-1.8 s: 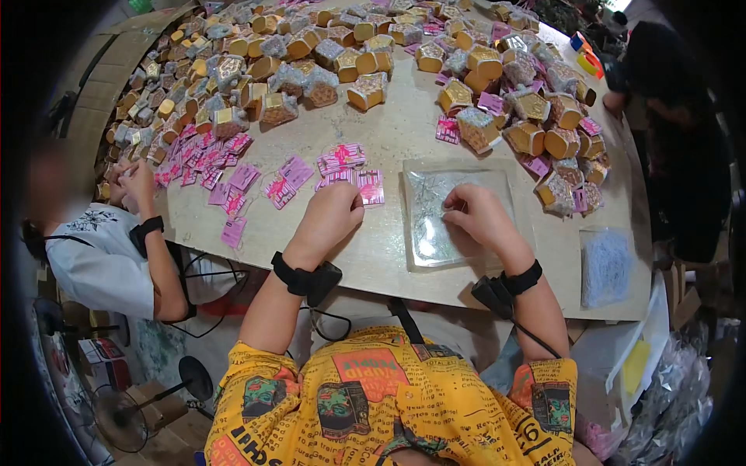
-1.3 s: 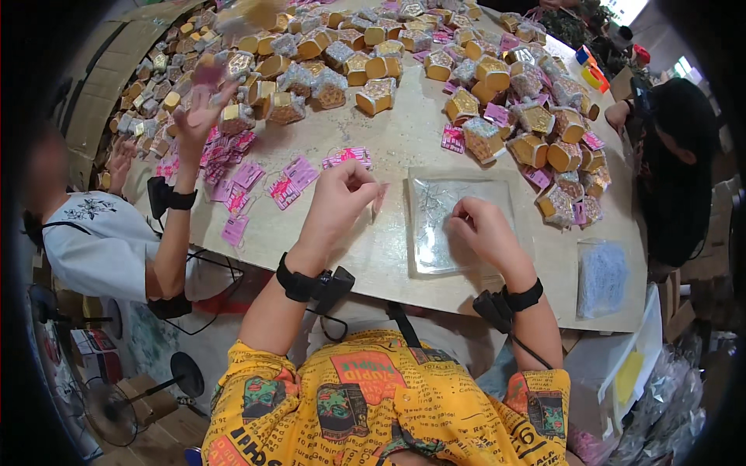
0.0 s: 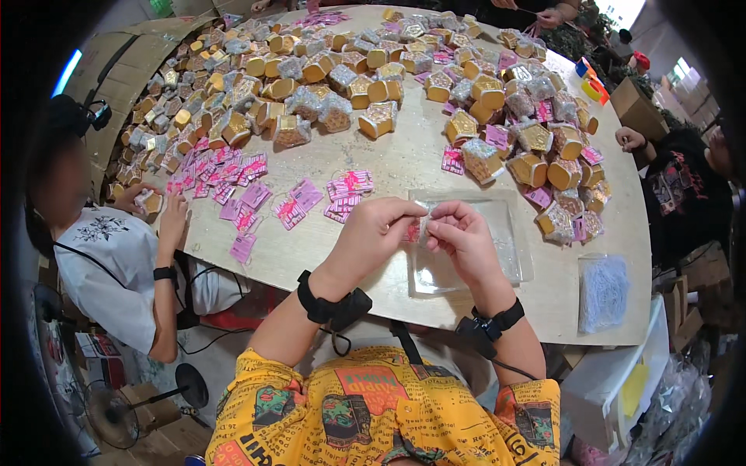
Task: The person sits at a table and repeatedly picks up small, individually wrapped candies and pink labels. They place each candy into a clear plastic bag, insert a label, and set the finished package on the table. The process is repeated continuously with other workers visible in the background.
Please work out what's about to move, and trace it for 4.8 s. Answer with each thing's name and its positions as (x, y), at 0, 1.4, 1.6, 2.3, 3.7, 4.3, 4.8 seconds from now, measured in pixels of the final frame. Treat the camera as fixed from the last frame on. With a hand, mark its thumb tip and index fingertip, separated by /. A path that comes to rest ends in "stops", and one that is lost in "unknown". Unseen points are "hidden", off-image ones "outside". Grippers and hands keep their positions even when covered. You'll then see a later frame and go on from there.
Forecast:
gold glitter house ornament: (378, 119) (378, 119) (378, 119) (378, 119) (377, 130) (356, 147) (362, 171)
pink paper tag: (410, 231) (393, 233) hidden hidden hidden hidden hidden
left hand: (409, 218)/(421, 213) (391, 225)/(392, 218) (389, 226)/(398, 217) (387, 221)/(384, 223) (388, 132)/(382, 111) (342, 131)/(357, 119) (377, 194)/(366, 145)
right hand: (433, 221)/(432, 214) (414, 214)/(405, 212) (408, 216)/(402, 217) (405, 232)/(407, 221) (437, 225)/(435, 208) (429, 173)/(428, 168) (412, 174)/(408, 164)

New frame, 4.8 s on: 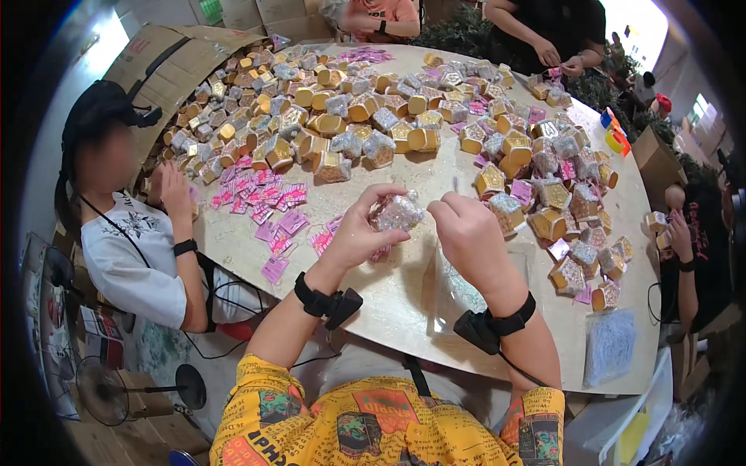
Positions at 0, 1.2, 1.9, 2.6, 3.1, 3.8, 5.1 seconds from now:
gold glitter house ornament: (396, 214) (418, 231) (561, 142) hidden hidden hidden hidden
pink paper tag: hidden hidden (391, 222) (390, 222) (391, 209) (416, 225) (429, 260)
left hand: (408, 238)/(403, 191) (420, 255)/(427, 209) (398, 247)/(393, 208) (386, 229)/(384, 209) (388, 228)/(382, 205) (405, 225)/(412, 228) (423, 243)/(429, 241)
right hand: (443, 223)/(440, 214) (449, 228)/(450, 223) (567, 155)/(570, 143) (475, 278)/(479, 273) (482, 267)/(486, 265) (477, 250)/(479, 252) (445, 253)/(437, 245)

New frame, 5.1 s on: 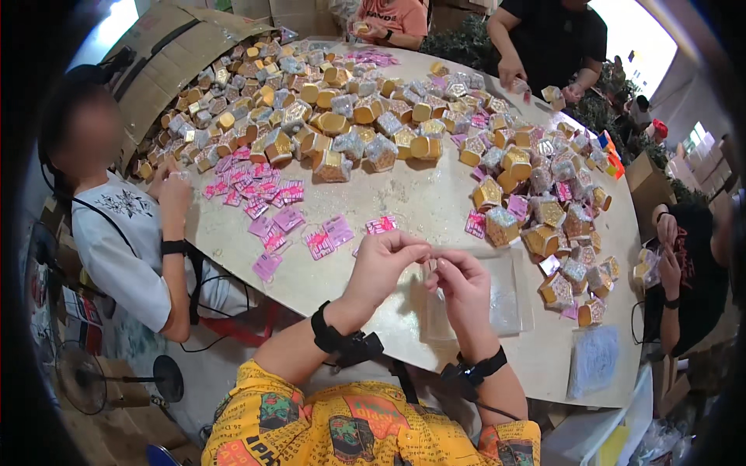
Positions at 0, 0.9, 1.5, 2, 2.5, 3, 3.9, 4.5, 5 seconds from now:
gold glitter house ornament: (427, 148) (427, 148) (427, 148) (427, 148) (427, 148) (441, 170) (431, 199) (431, 199) (447, 193)
pink paper tag: (427, 268) hidden hidden hidden hidden hidden hidden hidden (493, 274)
left hand: (423, 251)/(429, 249) (444, 277)/(457, 268) (452, 263)/(458, 255) (463, 265)/(466, 257) (474, 252)/(471, 246) (447, 181)/(436, 155) (483, 256)/(478, 253) (479, 258)/(470, 264) (447, 201)/(444, 178)
right hand: (442, 262)/(435, 253) (451, 279)/(445, 276) (465, 264)/(463, 264) (473, 270)/(470, 272) (486, 258)/(486, 254) (495, 260)/(493, 258) (493, 261)/(488, 261) (493, 271)/(491, 262) (501, 263)/(501, 256)

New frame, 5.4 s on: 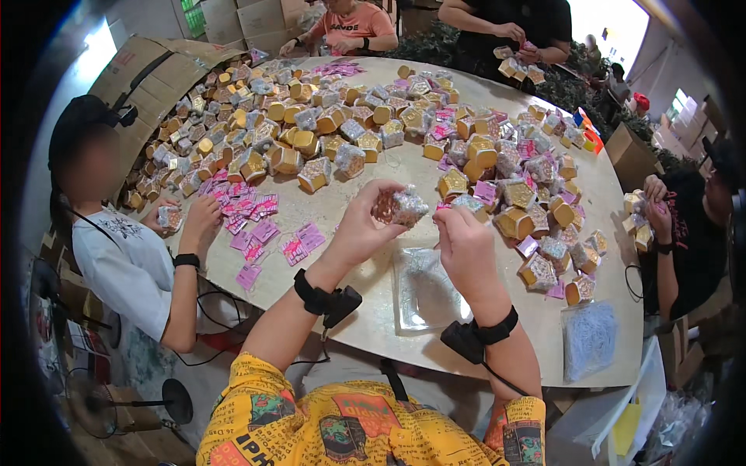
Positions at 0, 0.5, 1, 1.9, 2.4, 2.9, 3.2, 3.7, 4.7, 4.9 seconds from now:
gold glitter house ornament: (400, 207) (401, 215) (400, 217) (399, 226) (400, 237) (390, 233) (501, 127) hidden hidden hidden
left hand: (406, 227)/(401, 191) (404, 234)/(402, 196) (402, 236)/(404, 200) (406, 244)/(406, 208) (401, 259)/(410, 220) (395, 262)/(396, 216) (369, 275)/(366, 235) (348, 307)/(347, 277) (335, 308)/(332, 296) (336, 310)/(333, 298)
right hand: (443, 224)/(440, 218) (442, 230)/(437, 221) (440, 234)/(438, 230) (437, 235)/(436, 230) (425, 247)/(436, 249) (415, 242)/(431, 239) (493, 147)/(497, 126) (456, 160)/(451, 140) (472, 150)/(473, 143) (437, 155)/(434, 133)

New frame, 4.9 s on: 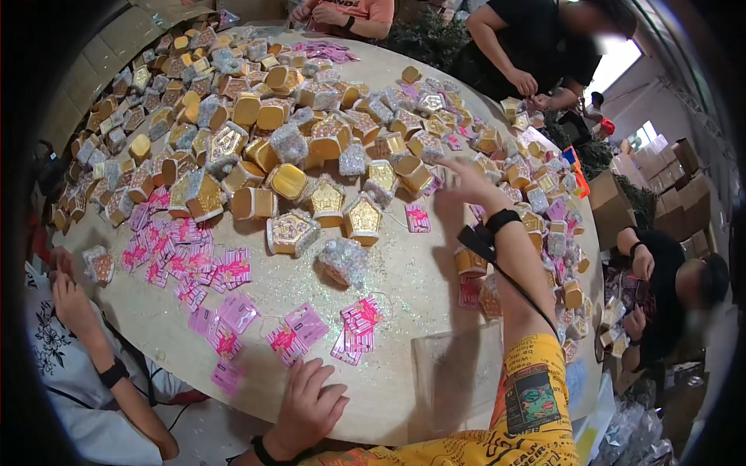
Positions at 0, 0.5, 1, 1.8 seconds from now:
gold glitter house ornament: (427, 147) (444, 168) hidden hidden
left hand: (345, 403)/(340, 391) (346, 401)/(343, 389) (344, 399)/(344, 385) (335, 384)/(334, 375)
right hand: (443, 195)/(442, 165) (464, 183)/(468, 174) (554, 236)/(568, 205) (447, 371)/(447, 366)

